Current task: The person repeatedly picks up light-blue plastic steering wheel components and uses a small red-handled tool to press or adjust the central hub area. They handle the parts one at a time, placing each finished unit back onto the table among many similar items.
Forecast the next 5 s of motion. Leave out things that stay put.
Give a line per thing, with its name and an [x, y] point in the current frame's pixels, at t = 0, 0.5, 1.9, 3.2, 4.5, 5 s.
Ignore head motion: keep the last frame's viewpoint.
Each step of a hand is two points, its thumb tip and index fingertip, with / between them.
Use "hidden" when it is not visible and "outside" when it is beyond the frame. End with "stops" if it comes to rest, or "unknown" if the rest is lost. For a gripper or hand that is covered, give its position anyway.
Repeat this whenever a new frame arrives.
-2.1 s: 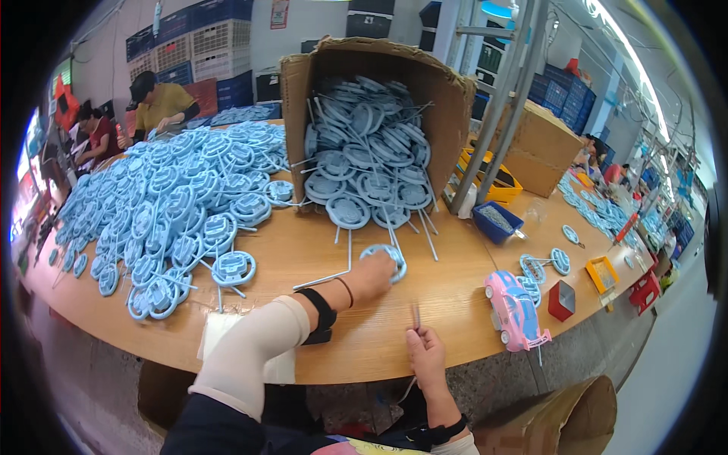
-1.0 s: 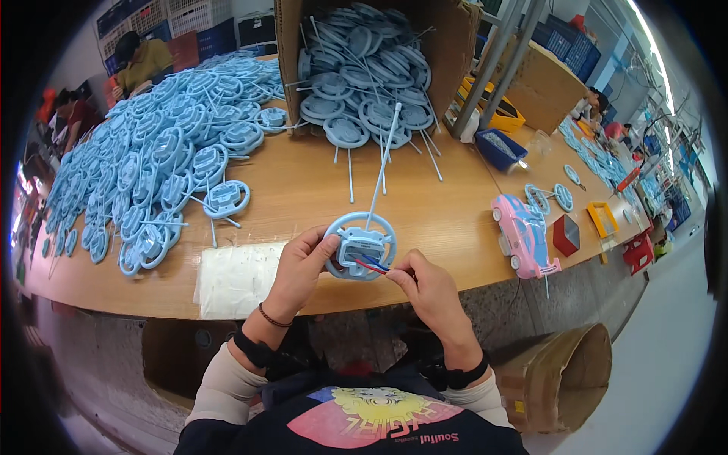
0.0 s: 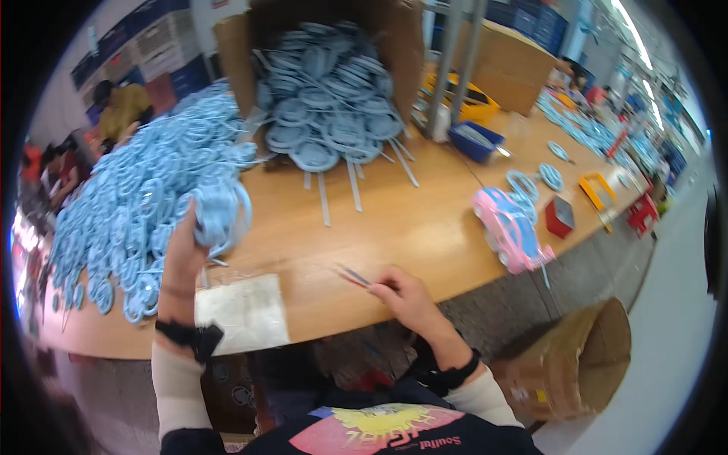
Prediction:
red and blue wire probe tool: [356, 279] [368, 269] [357, 300] [372, 268] [381, 261] [375, 268]
light-blue steering wheel with antenna: [313, 156] [317, 156] [345, 285] hidden hidden hidden
light-blue steering wheel with antenna: hidden hidden hidden [296, 137] [340, 140] [347, 234]
left hand: [198, 201]/[216, 197] [307, 167]/[315, 152] [315, 286]/[324, 277] [285, 147]/[288, 131] [339, 137]/[330, 133] [329, 220]/[334, 225]
right hand: [371, 289]/[377, 288] [381, 281]/[382, 283] [377, 302]/[386, 301] [385, 281]/[388, 283] [390, 275]/[391, 278] [391, 280]/[398, 283]

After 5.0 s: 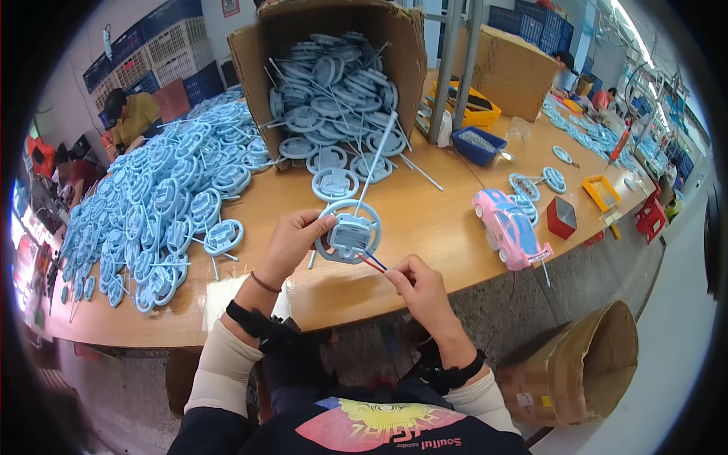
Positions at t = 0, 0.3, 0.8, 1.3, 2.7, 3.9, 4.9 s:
red and blue wire probe tool: [374, 263] [367, 269] [368, 275] [349, 278] [365, 273] [357, 275] [393, 246]
light-blue steering wheel with antenna: [348, 231] [357, 253] [361, 259] [321, 254] hidden hidden hidden
light-blue steering wheel with antenna: [334, 184] [334, 184] [334, 184] [334, 184] [356, 255] [320, 247] hidden
light-blue steering wheel with antenna: [371, 167] [371, 167] [371, 167] [371, 167] [371, 167] [371, 167] [375, 237]
left hand: [331, 217]/[336, 223] [337, 236]/[343, 243] [334, 250]/[347, 249] [290, 232]/[310, 233] [332, 250]/[343, 246] [283, 237]/[303, 233] [362, 260]/[370, 239]
right hand: [389, 274]/[397, 277] [386, 275]/[396, 277] [388, 281]/[398, 281] [370, 284]/[379, 284] [383, 280]/[392, 281] [376, 282]/[385, 285] [401, 258]/[407, 248]

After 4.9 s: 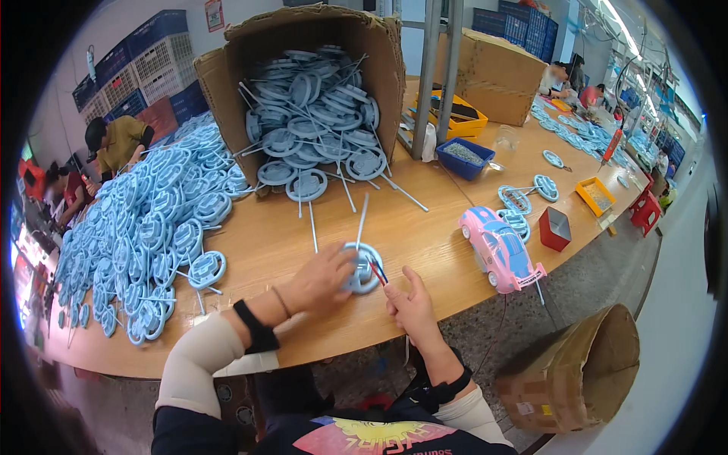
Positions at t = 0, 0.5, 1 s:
red and blue wire probe tool: [379, 274] [368, 293] [347, 318]
light-blue steering wheel with antenna: [358, 268] [344, 309] [334, 310]
left hand: [347, 289]/[354, 267] [324, 296]/[336, 292] [313, 296]/[326, 290]
right hand: [387, 287]/[394, 275] [379, 304]/[379, 306] [367, 324]/[383, 320]

